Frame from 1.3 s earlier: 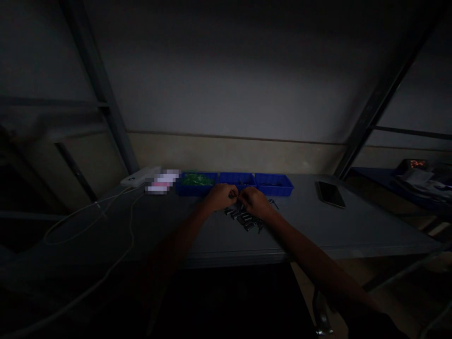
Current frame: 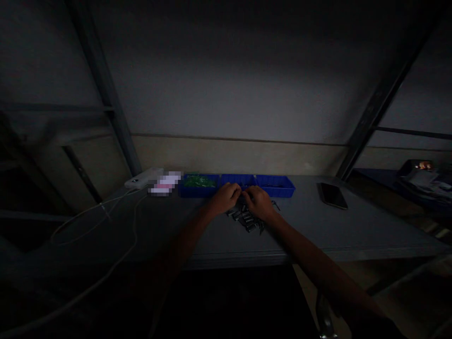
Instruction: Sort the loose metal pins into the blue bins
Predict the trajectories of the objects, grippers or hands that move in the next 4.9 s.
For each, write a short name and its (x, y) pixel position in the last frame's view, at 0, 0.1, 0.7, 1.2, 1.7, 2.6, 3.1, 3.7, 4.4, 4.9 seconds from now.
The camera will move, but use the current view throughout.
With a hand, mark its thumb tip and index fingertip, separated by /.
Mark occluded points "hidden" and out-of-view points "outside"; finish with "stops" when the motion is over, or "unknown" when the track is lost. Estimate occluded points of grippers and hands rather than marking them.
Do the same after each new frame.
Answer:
left hand: (240, 191)/(241, 194) (240, 191)/(241, 196) (241, 194)/(241, 201) (245, 191)/(244, 195) (238, 186)/(235, 195) (236, 201)/(236, 203) (234, 207)/(236, 209) (240, 193)/(241, 194) (237, 195)/(240, 196) (240, 197)/(242, 198)
right hand: (244, 193)/(244, 196) (243, 195)/(243, 197) (245, 200)/(243, 201) (256, 190)/(257, 195) (247, 191)/(250, 199) (248, 191)/(248, 193) (245, 196)/(245, 198) stops

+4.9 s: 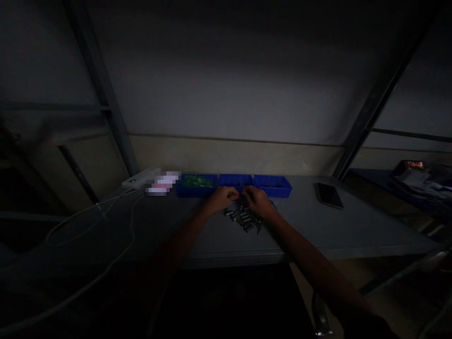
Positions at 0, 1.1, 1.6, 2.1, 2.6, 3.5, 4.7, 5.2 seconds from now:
thin metal pin: (242, 195) (274, 183) hidden hidden hidden hidden hidden hidden
left hand: (238, 197)/(239, 198) (230, 202)/(231, 203) (228, 202)/(228, 204) (237, 195)/(238, 196) (240, 195)/(241, 201) (241, 195)/(241, 200) (235, 189)/(236, 192) (244, 194)/(247, 196)
right hand: (244, 194)/(241, 195) (270, 180)/(270, 180) (263, 183)/(267, 180) (242, 194)/(243, 198) (242, 194)/(244, 199) (245, 184)/(239, 182) (243, 189)/(243, 179) (245, 186)/(238, 189)

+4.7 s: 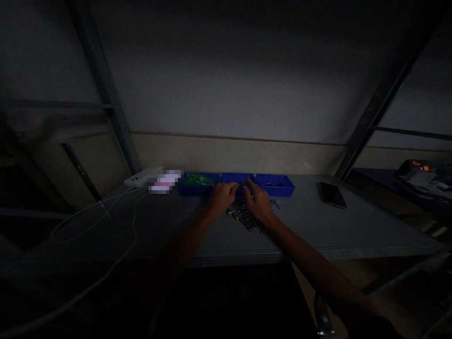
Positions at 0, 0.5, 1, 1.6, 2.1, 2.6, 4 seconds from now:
thin metal pin: hidden (247, 187) (246, 188) (245, 190) (244, 188) (247, 188) (260, 187)
left hand: (237, 188)/(238, 191) (247, 193)/(250, 195) (243, 189)/(246, 192) (243, 189)/(241, 199) (242, 190)/(241, 198) (244, 191)/(246, 191) (235, 193)/(240, 199)
right hand: (245, 188)/(246, 178) (248, 185)/(241, 188) (249, 184)/(247, 192) (246, 191)/(246, 196) (245, 193)/(244, 195) (248, 188)/(246, 196) (257, 185)/(258, 185)

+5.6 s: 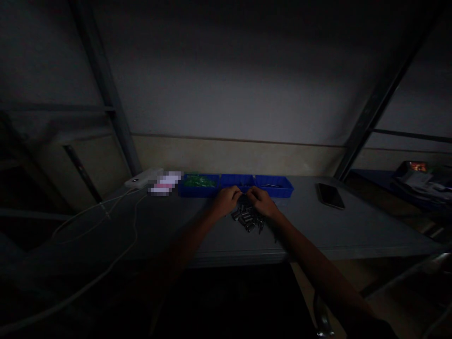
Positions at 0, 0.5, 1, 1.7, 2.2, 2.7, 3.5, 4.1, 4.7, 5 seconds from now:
left hand: (241, 193)/(241, 196) (241, 191)/(241, 193) (238, 191)/(240, 193) (238, 189)/(239, 192) (237, 188)/(240, 193) (244, 191)/(246, 199) (260, 214)/(257, 213) (244, 195)/(245, 196) (244, 190)/(245, 188) (239, 190)/(243, 189)
right hand: (247, 193)/(247, 198) (249, 192)/(249, 198) (248, 191)/(250, 200) (246, 192)/(246, 197) (245, 194)/(245, 199) (249, 189)/(250, 195) (267, 201)/(268, 197) (249, 201)/(249, 192) (247, 186)/(244, 188) (243, 192)/(239, 192)

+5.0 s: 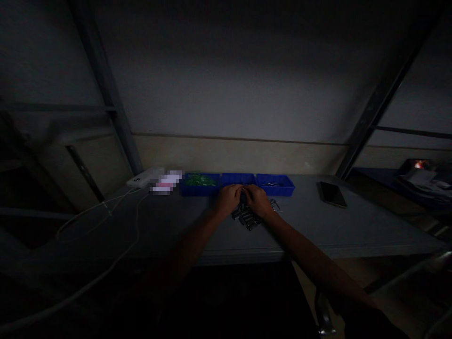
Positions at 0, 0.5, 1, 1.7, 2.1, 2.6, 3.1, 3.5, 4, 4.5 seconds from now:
left hand: (240, 189)/(244, 188) (240, 190)/(242, 194) (235, 184)/(239, 190) (237, 186)/(239, 192) (237, 188)/(238, 194) (239, 193)/(238, 202) (242, 193)/(239, 199) (245, 203)/(247, 207) (240, 199)/(240, 206) (243, 195)/(244, 200)
right hand: (244, 191)/(240, 191) (244, 193)/(243, 191) (242, 190)/(246, 196) (247, 193)/(248, 201) (244, 195)/(244, 201) (246, 196)/(246, 202) (246, 192)/(247, 198) (279, 173)/(280, 181) (263, 205)/(265, 205) (257, 196)/(256, 198)

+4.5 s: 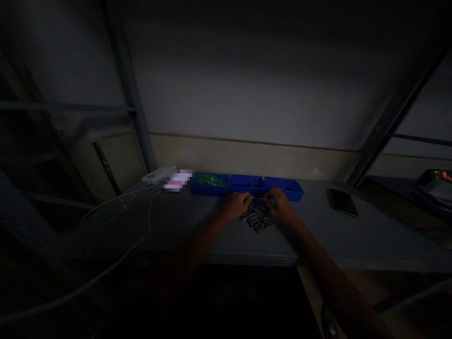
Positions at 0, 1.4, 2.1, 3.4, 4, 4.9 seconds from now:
thin metal pin: (260, 199) (251, 194) (251, 194) (276, 190) hidden hidden
left hand: (252, 197)/(252, 202) (248, 191)/(248, 198) (248, 191)/(243, 202) (253, 203)/(255, 204) (250, 193)/(252, 196) (252, 190)/(252, 195)
right hand: (265, 198)/(264, 201) (256, 194)/(256, 199) (256, 195)/(255, 198) (273, 186)/(275, 191) (261, 198)/(259, 198) (261, 193)/(260, 197)

